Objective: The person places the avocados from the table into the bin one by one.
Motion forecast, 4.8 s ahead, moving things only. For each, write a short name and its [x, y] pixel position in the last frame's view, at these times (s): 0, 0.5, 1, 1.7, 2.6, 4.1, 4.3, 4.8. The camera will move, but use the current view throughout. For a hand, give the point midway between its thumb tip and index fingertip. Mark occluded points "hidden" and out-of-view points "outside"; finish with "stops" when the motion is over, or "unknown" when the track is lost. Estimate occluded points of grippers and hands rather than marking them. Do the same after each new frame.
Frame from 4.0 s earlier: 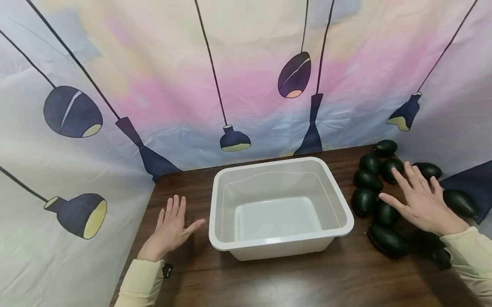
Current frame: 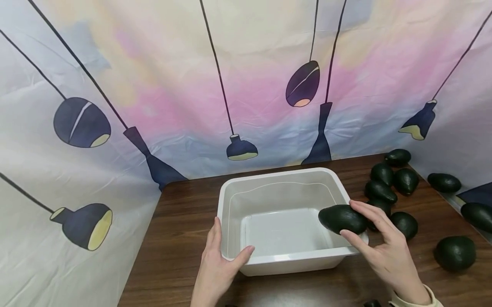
dark green avocado: [343, 219] [342, 220] [340, 222] [338, 223] [270, 222] stops
right hand: [342, 221] [340, 220] [336, 221] [332, 221] [342, 218] [397, 215] stops

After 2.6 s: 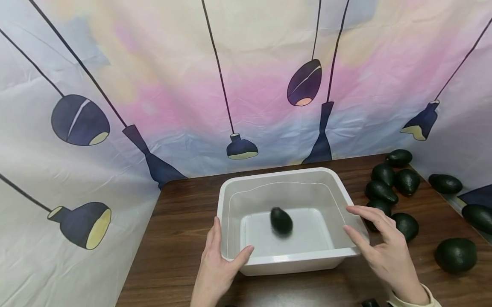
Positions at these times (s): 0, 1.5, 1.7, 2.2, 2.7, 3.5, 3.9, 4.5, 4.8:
dark green avocado: [405, 227] [405, 227] [401, 227] [401, 228] [400, 227] [407, 227] [412, 219] [400, 206] [385, 205]
right hand: [343, 220] [398, 216] [396, 217] [396, 220] [397, 220] [404, 218] [410, 213] [397, 202] [379, 203]

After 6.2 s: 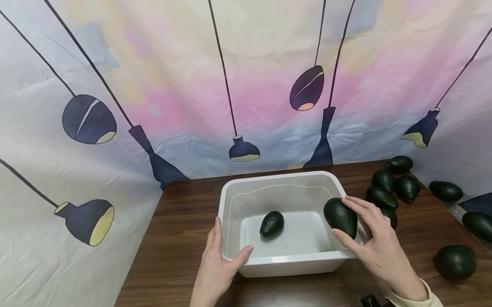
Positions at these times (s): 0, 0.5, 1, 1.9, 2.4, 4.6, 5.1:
dark green avocado: [340, 218] [338, 221] [318, 224] stops
right hand: [332, 217] [331, 218] [334, 216] [359, 213] [421, 219] [462, 258] [466, 258]

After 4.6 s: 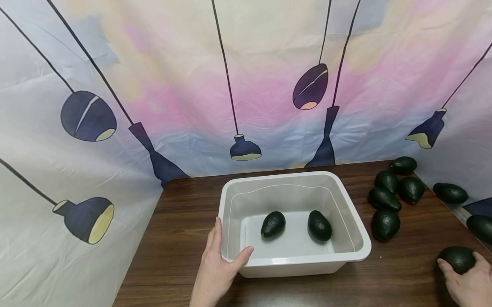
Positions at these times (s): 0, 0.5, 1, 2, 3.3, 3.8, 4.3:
dark green avocado: [457, 260] [459, 261] [465, 255] [429, 225] [353, 223] [343, 225] [344, 227]
right hand: [466, 263] [469, 262] [471, 249] [434, 230] [354, 231] [344, 233] [342, 233]

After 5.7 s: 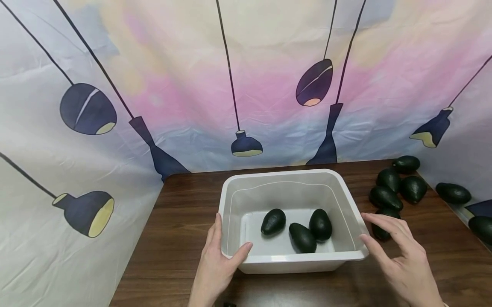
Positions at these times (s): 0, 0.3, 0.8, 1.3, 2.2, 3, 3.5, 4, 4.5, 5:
dark green avocado: [385, 224] [385, 224] [385, 224] [385, 224] [387, 223] [389, 224] [392, 224] [398, 216] [406, 207] [406, 206]
right hand: [359, 226] [372, 221] [404, 208] [397, 214] [385, 220] [388, 223] [390, 221] [396, 214] [404, 207] [403, 207]

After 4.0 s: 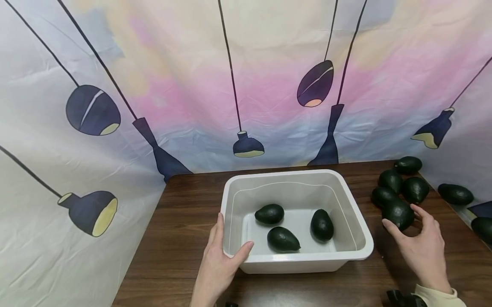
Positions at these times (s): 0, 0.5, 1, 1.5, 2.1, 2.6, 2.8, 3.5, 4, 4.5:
dark green avocado: [398, 215] [406, 205] [406, 204] [396, 205] [377, 209] [360, 212] [357, 214] [337, 230] [299, 237] [299, 237]
right hand: [397, 214] [405, 207] [404, 207] [396, 210] [377, 212] [361, 215] [357, 216] [351, 212] [354, 213] [362, 212]

